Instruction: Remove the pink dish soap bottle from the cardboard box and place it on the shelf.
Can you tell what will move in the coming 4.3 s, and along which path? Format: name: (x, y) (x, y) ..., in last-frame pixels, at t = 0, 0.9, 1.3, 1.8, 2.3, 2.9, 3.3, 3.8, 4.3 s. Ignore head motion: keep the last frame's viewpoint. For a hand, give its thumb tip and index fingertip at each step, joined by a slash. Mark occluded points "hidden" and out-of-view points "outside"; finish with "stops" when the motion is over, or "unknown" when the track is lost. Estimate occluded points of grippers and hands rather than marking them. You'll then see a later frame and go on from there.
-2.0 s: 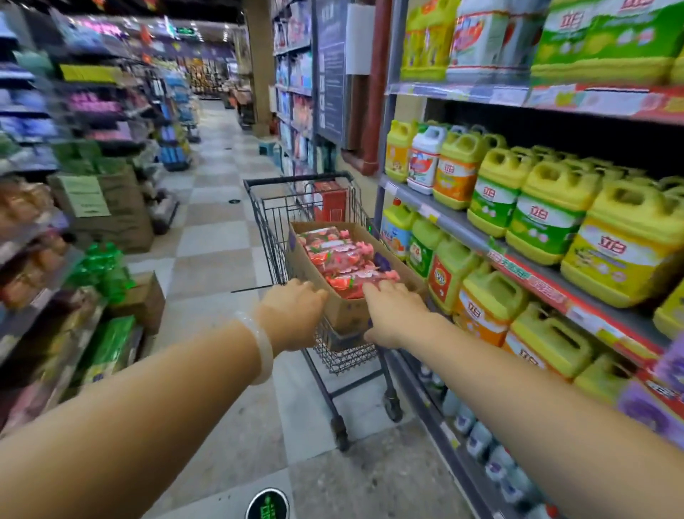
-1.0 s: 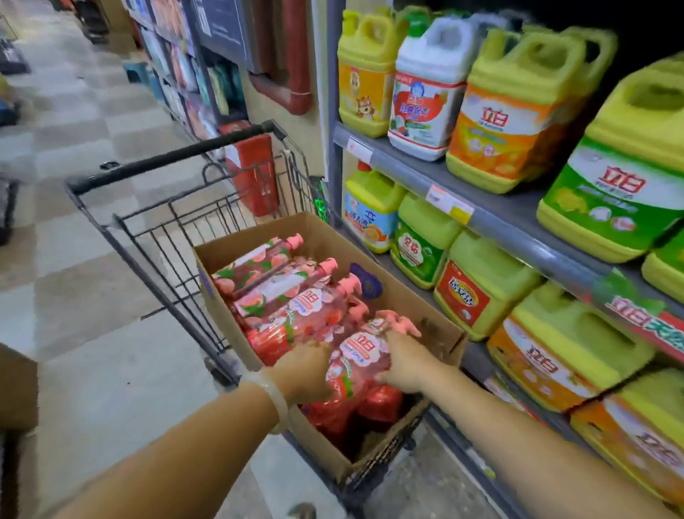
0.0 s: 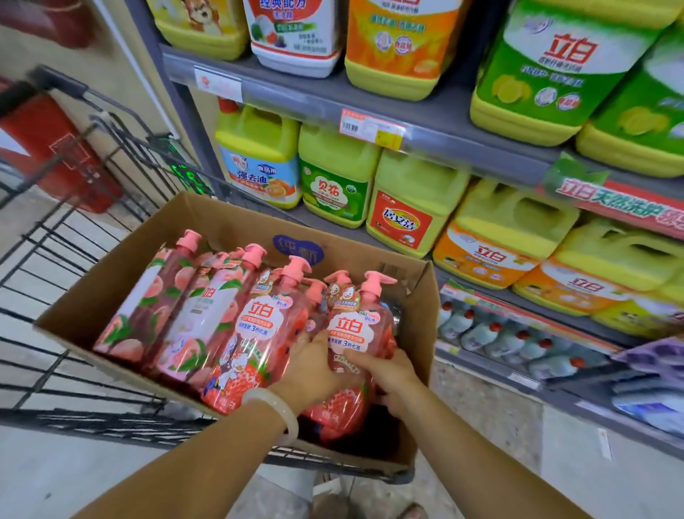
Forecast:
pink strawberry dish soap pump bottle: (351, 358) (434, 295) outside hidden hidden hidden hidden hidden hidden
left hand: (365, 376)/(340, 338) (441, 360)/(453, 320) outside unknown
right hand: (340, 355)/(356, 344) (437, 302)/(449, 283) outside unknown

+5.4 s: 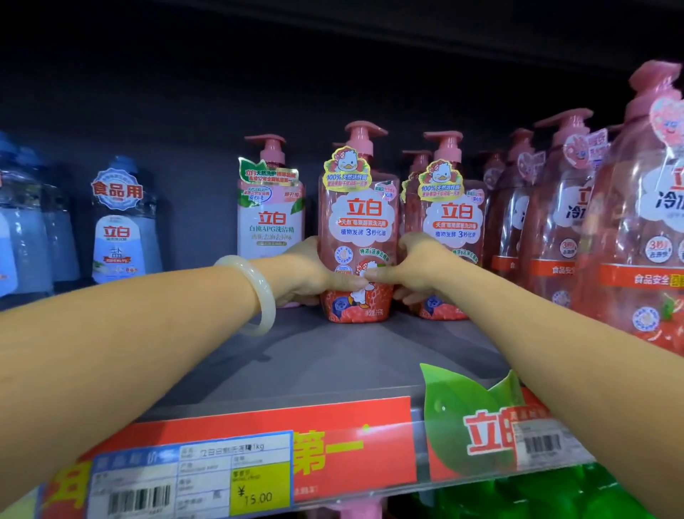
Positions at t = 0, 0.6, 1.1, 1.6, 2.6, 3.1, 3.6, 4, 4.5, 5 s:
left hand: (372, 285)/(355, 258) (373, 288)/(343, 272) (279, 305)/(254, 259) unknown
right hand: (360, 274)/(385, 263) (378, 272)/(405, 266) (325, 289)/(332, 250) unknown

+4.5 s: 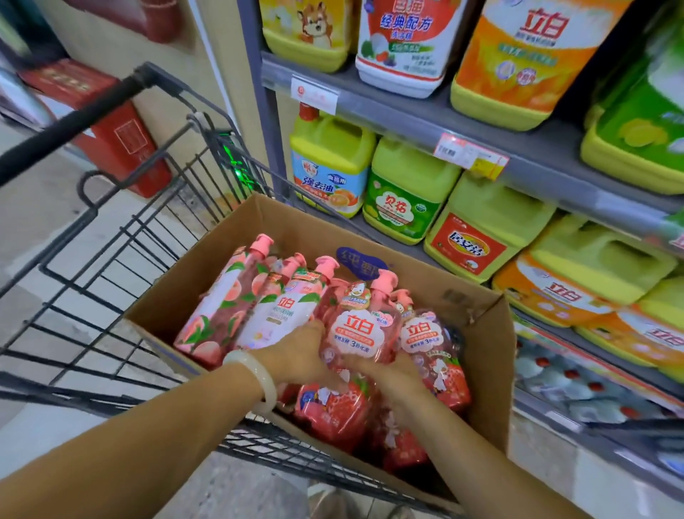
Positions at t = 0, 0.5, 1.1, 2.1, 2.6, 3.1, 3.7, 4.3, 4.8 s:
pink strawberry dish soap pump bottle: (353, 358) (460, 341) outside hidden hidden hidden hidden hidden hidden
left hand: (347, 386)/(331, 343) (453, 390)/(454, 340) outside unknown
right hand: (341, 361)/(359, 346) (461, 359)/(468, 337) outside unknown

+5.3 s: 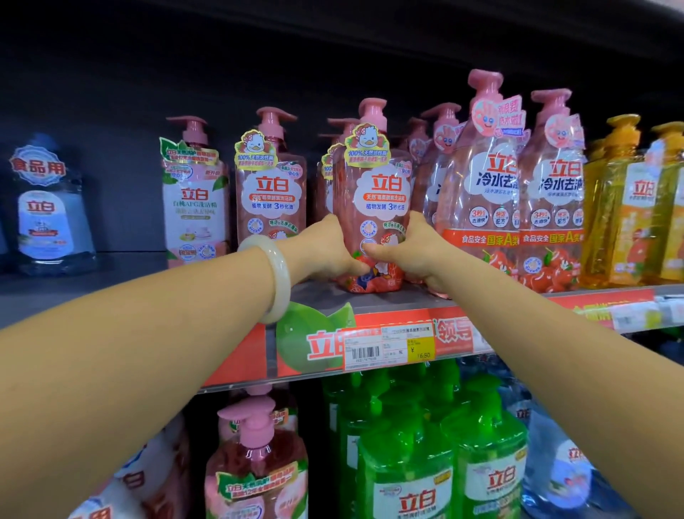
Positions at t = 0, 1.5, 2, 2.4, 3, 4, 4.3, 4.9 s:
left hand: (368, 267)/(341, 233) outside unknown
right hand: (361, 246)/(392, 224) outside unknown

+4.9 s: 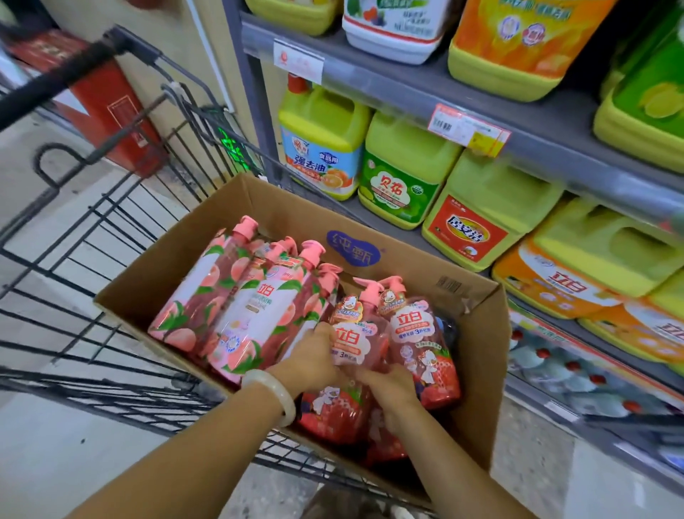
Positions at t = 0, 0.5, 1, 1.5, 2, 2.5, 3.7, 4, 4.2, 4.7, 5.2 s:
pink strawberry dish soap pump bottle: (344, 366) (354, 363) (544, 298) hidden hidden hidden hidden hidden hidden hidden hidden
left hand: (352, 390)/(336, 344) (359, 392)/(364, 367) (528, 347)/(513, 298) unknown
right hand: (344, 373)/(356, 367) (356, 369)/(374, 352) (548, 315)/(559, 296) unknown

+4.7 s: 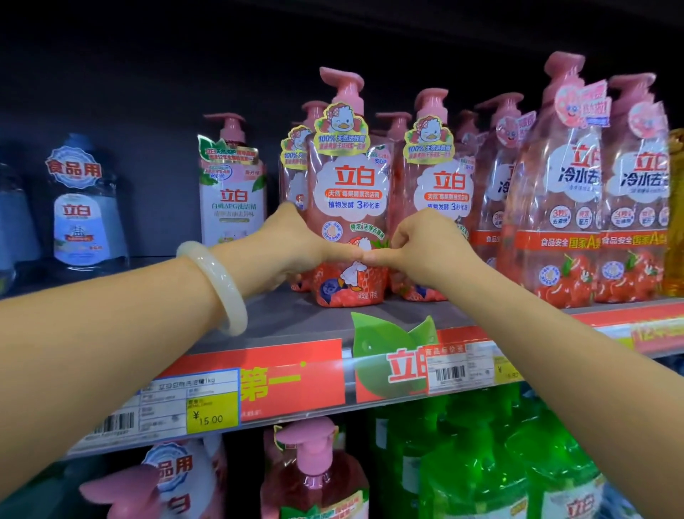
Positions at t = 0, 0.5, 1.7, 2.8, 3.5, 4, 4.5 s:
pink strawberry dish soap pump bottle: (349, 205) (347, 207) (317, 207) hidden hidden hidden hidden
left hand: (372, 246)/(322, 224) (359, 255)/(331, 247) outside unknown
right hand: (355, 253)/(394, 262) (342, 255)/(386, 265) outside unknown

